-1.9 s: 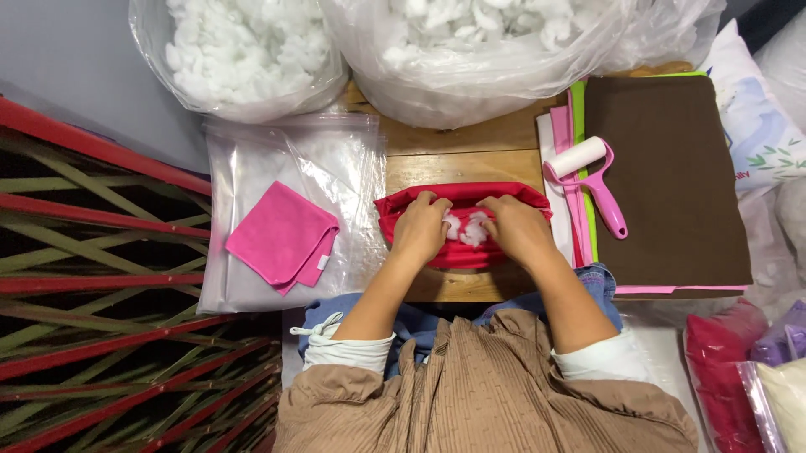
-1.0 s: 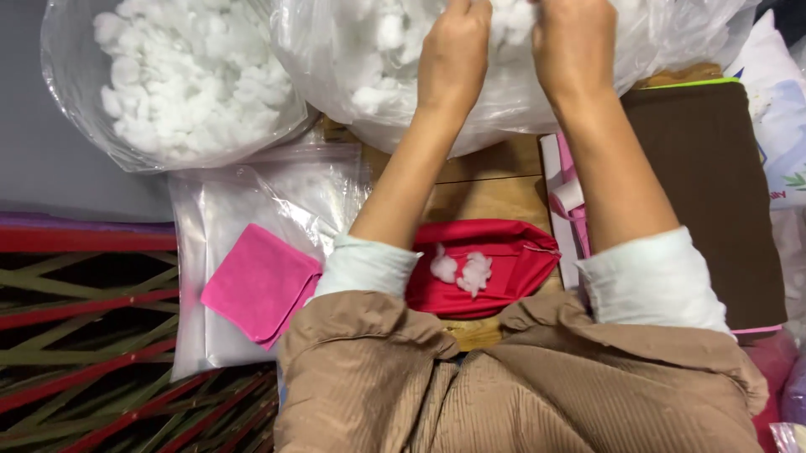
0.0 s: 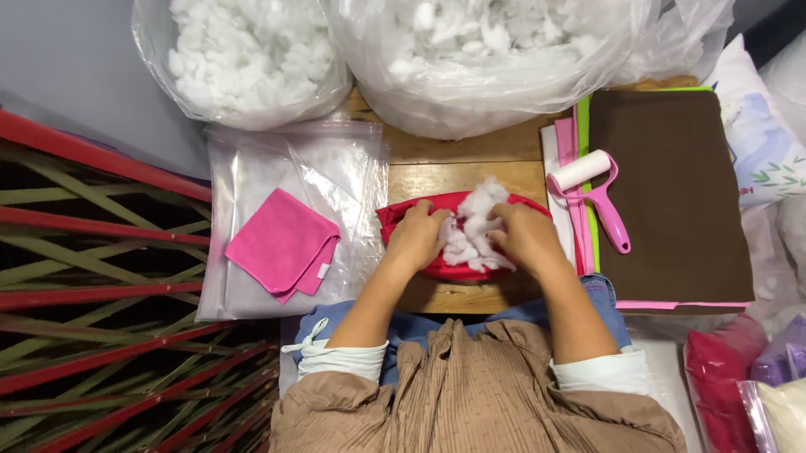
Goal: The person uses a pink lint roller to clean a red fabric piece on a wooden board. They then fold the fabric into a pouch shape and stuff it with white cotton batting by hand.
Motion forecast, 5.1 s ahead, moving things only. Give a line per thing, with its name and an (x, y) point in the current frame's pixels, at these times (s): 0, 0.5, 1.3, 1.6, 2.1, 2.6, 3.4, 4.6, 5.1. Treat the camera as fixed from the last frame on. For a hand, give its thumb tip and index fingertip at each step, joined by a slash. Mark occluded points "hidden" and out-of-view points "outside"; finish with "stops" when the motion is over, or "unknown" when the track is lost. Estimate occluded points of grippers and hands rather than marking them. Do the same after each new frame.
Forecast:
handful of white cotton batting: (477, 226) (475, 244) (476, 245) (473, 241) (470, 244) (464, 242) (467, 231) (466, 219) (463, 226)
left hand: (442, 244)/(446, 215) (446, 246)/(449, 236) (431, 228)/(437, 225) (439, 240)/(445, 222) (443, 244)/(442, 235) (448, 236)/(443, 226) (435, 240)/(431, 215) (461, 209)/(459, 182) outside
right hand: (495, 236)/(493, 220) (492, 225)/(484, 206) (509, 231)/(508, 228) (499, 264)/(488, 219) (503, 235)/(498, 217) (480, 246)/(476, 207) (500, 238)/(500, 226) (502, 198)/(503, 181) outside

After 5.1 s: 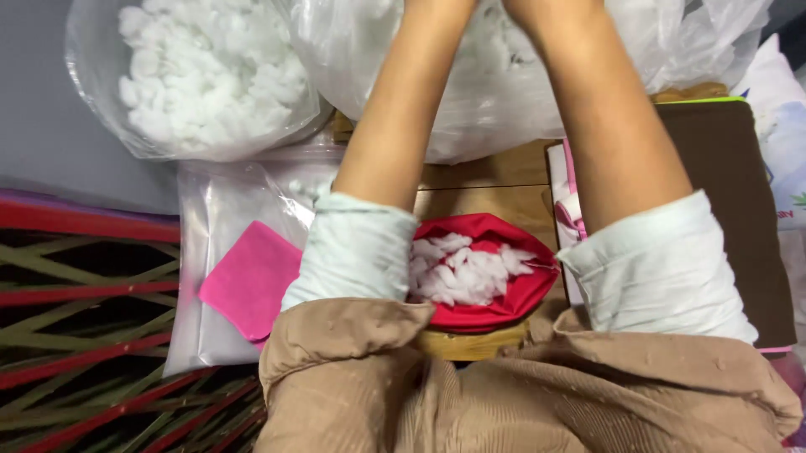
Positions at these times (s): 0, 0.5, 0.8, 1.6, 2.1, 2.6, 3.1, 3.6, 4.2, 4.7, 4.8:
red fabric pouch: (476, 272) (476, 272) (476, 272) (464, 275) (461, 288) (457, 291) (462, 287) (458, 295) stops
handful of white cotton batting: hidden (497, 55) (494, 212) (470, 296) (468, 309) (457, 314) (460, 308) (476, 314) (467, 309) (477, 311) (481, 304)
right hand: (503, 19)/outside (530, 29)/(552, 37) (500, 228)/(507, 206) (493, 311)/(481, 301) (501, 323)/(492, 280) (486, 316)/(481, 283) (489, 318)/(470, 298) (515, 329)/(508, 300) (509, 325)/(510, 304) (507, 324)/(511, 292) (501, 321)/(510, 291)

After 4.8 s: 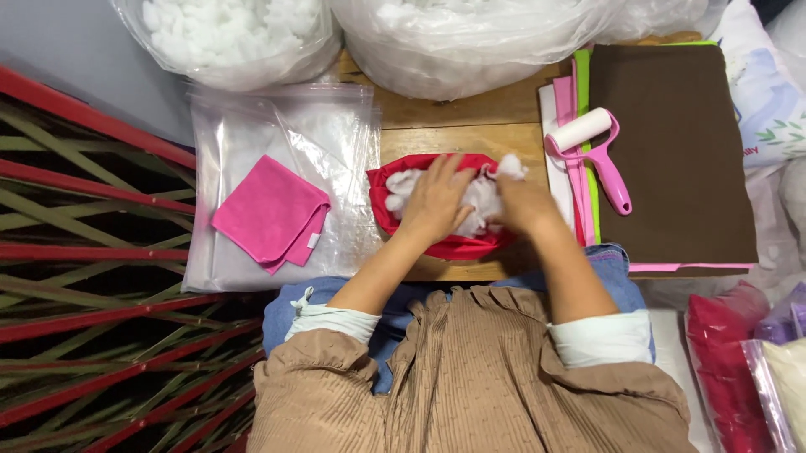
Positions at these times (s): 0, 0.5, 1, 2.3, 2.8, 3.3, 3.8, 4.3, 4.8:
red fabric pouch: (450, 206) (451, 212) (461, 219) (464, 219) (462, 203) (473, 194) (473, 194) (461, 206) (459, 206)
handful of white cotton batting: (476, 201) (471, 213) (481, 213) (460, 210) (470, 196) (469, 184) (469, 184) hidden hidden
handful of white cotton batting: hidden hidden hidden hidden hidden hidden outside (444, 202) (444, 204)
left hand: (467, 209)/(467, 177) (447, 213)/(453, 182) (447, 209)/(447, 190) (460, 231)/(453, 210) (463, 216)/(458, 198) (460, 5)/outside outside (426, 215)/(430, 183) (422, 209)/(427, 202)
right hand: (493, 219)/(502, 194) (519, 179)/(513, 162) (516, 165)/(512, 163) (489, 223)/(476, 202) (504, 219)/(496, 205) outside outside (463, 210)/(460, 180) (460, 216)/(452, 202)

